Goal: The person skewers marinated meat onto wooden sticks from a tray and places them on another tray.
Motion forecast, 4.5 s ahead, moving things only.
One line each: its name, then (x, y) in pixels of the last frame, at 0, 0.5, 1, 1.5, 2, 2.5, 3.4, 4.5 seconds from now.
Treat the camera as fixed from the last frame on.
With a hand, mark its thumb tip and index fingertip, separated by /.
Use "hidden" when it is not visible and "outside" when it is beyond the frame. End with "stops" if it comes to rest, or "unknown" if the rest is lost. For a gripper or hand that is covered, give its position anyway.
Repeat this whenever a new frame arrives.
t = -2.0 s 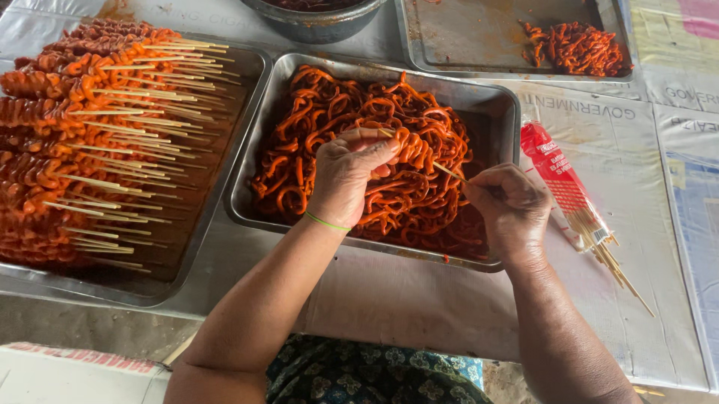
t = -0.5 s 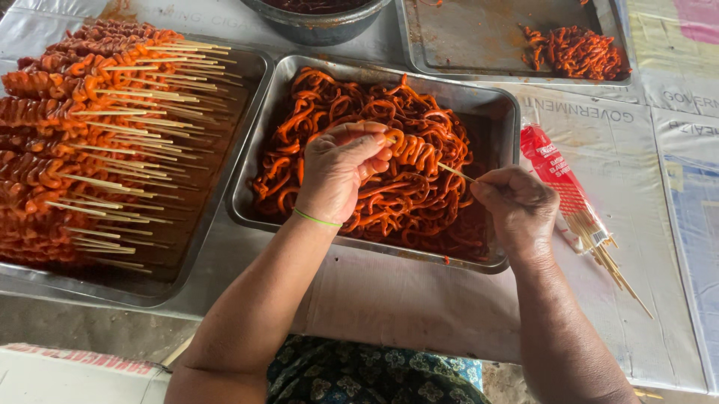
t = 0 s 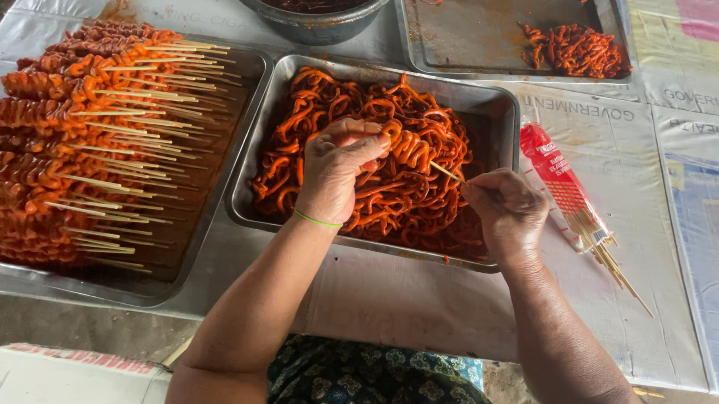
wooden skewer with folded marinated meat: (413, 151) (410, 149) (403, 148) (399, 152) (401, 149) (406, 160) stops
left hand: (382, 140)/(377, 133) (376, 131)/(381, 119) (404, 155)/(404, 141) (395, 148)/(400, 144) (380, 135)/(385, 124) (397, 145)/(406, 140) (431, 182)/(432, 176) (440, 191)/(439, 183)
right hand: (468, 189)/(474, 187) (468, 187)/(475, 188) (458, 188)/(465, 190) (446, 195)/(445, 195) (449, 196)/(447, 197) (447, 197)/(445, 198) stops

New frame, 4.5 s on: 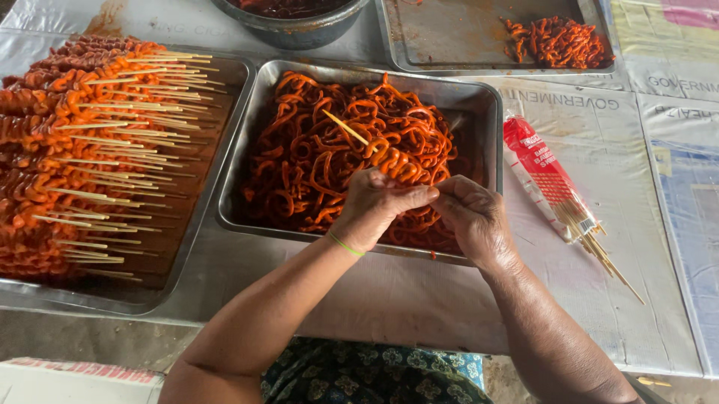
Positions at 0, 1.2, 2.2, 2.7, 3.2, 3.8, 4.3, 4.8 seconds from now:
wooden skewer with folded marinated meat: (393, 163) (399, 158) (394, 165) (498, 108) (505, 110) (422, 170) (425, 169) (498, 117)
left hand: (428, 191)/(427, 183) (396, 165)/(401, 155) (381, 147)/(393, 144) (359, 169)/(354, 165) (346, 162)/(348, 155) (333, 121)/(340, 112) (337, 120)/(341, 111) (370, 156)/(372, 157)
right hand: (434, 197)/(431, 198) (446, 193)/(442, 197) (437, 195)/(436, 196) (506, 148)/(501, 153) (520, 153)/(513, 159) (453, 191)/(449, 194) (456, 188)/(453, 190) (516, 150)/(511, 160)

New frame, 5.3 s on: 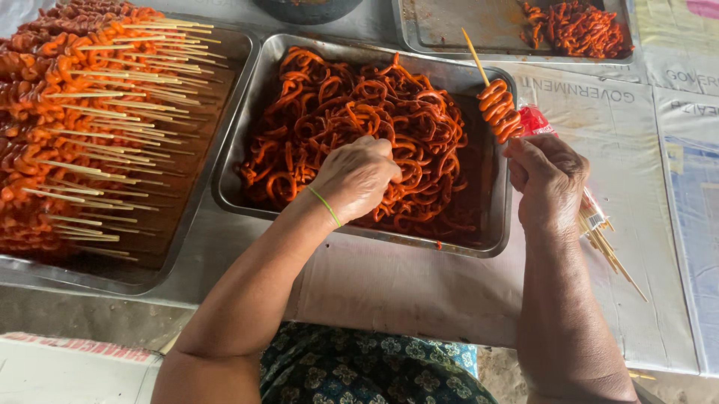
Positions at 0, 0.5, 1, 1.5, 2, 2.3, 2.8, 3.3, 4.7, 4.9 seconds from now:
wooden skewer with folded marinated meat: (499, 110) (510, 106) (457, 130) (428, 156) (431, 154) (429, 151) (471, 125) (486, 118) (502, 109) (498, 113)
left hand: (384, 174)/(395, 178) (391, 137)/(389, 138) (356, 91)/(363, 87) (346, 104)/(349, 96) (350, 104)/(354, 96) (359, 108)/(365, 102) (354, 114)/(360, 105) (400, 156)/(408, 157) (406, 157)/(403, 161) (419, 165)/(413, 166)
right hand: (518, 144)/(513, 151) (525, 143)/(519, 151) (482, 161)/(476, 166) (458, 178)/(456, 177) (459, 176)/(458, 176) (456, 174)/(454, 175) (496, 155)/(491, 157) (509, 149)/(505, 153) (519, 145)/(517, 151) (518, 145)/(515, 152)

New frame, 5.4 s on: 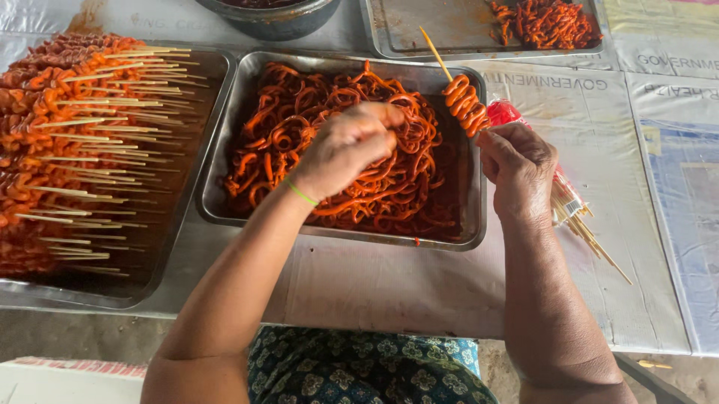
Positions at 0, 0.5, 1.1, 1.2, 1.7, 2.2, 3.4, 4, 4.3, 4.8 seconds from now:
wooden skewer with folded marinated meat: (465, 104) (477, 99) (426, 135) (420, 140) (406, 151) (406, 151) (411, 147) stops
long marinated meat strand: hidden (287, 83) (317, 153) (318, 154) (332, 146) (339, 146) (335, 140) (336, 139) stops
left hand: (384, 134)/(387, 139) outside (331, 106)/(338, 93) (325, 102)/(334, 94) (326, 106)/(334, 94) (334, 106)/(345, 100) (333, 111)/(339, 102) (330, 114)/(333, 101) (327, 111)/(327, 98) (328, 107)/(332, 97)
right hand: (485, 136)/(484, 141) (495, 133)/(492, 140) (454, 159)/(451, 161) (449, 163)/(445, 164) (440, 172)/(440, 172) (436, 172)/(435, 172) (449, 167)/(456, 164) stops

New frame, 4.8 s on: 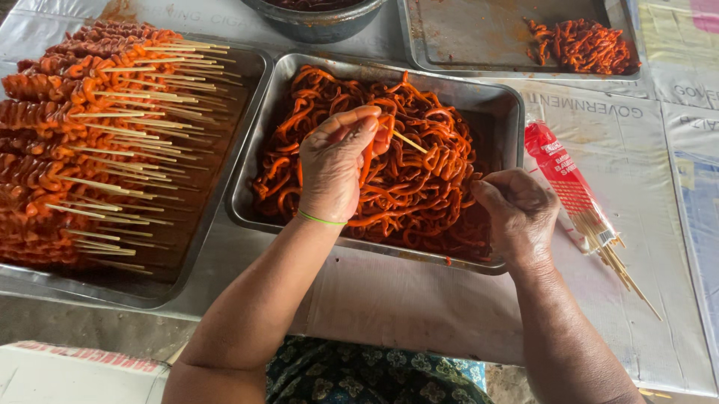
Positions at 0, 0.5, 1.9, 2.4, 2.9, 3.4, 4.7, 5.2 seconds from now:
wooden skewer with folded marinated meat: (442, 162) (456, 154) (445, 164) (439, 164) (448, 158) (445, 161) (444, 160) (439, 160)
long marinated meat strand: (372, 147) (371, 164) (373, 151) (385, 157) (379, 152) (383, 142) (386, 140) (394, 142)
left hand: (371, 120)/(375, 110) (384, 139)/(390, 125) (370, 126)/(373, 116) (384, 136)/(387, 125) (379, 130)/(383, 124) (374, 124)/(377, 115) (375, 126)/(377, 118) (387, 134)/(389, 128)
right hand: (480, 186)/(483, 184) (494, 181)/(495, 182) (481, 186)/(486, 184) (470, 188)/(475, 186) (483, 184)/(491, 180) (478, 187)/(487, 183) (479, 187)/(483, 179) (471, 188)/(474, 182)

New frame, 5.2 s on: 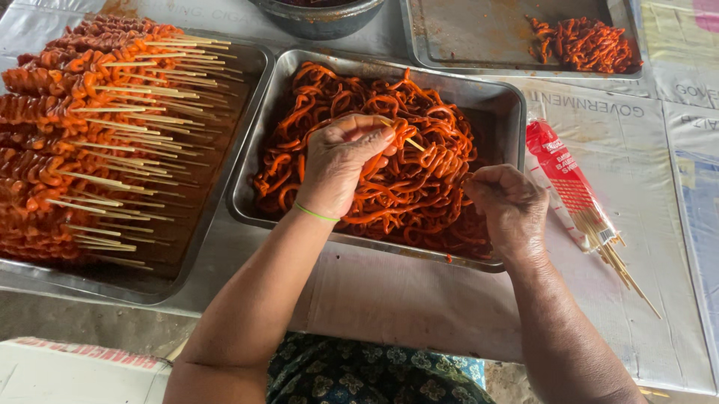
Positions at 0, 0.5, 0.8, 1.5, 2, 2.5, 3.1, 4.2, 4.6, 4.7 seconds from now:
long marinated meat strand: (393, 141) (390, 139) (394, 140) (398, 138) (396, 136) (395, 136) (405, 132) (399, 139) stops
left hand: (386, 133)/(388, 127) (376, 126)/(379, 121) (375, 127)/(380, 119) (386, 135)/(387, 116) (376, 127)/(382, 120) (376, 127)/(379, 116) (388, 133)/(393, 118) (378, 126)/(380, 118) (383, 131)/(386, 117) (383, 130)/(385, 116)
right hand: (470, 187)/(473, 181) (480, 186)/(486, 178) (478, 186)/(484, 181) (469, 186)/(473, 179) (481, 182)/(483, 178) (478, 182)/(482, 178) (476, 182)/(479, 178) (478, 185)/(489, 181) (473, 183)/(483, 177) (470, 185)/(477, 176)

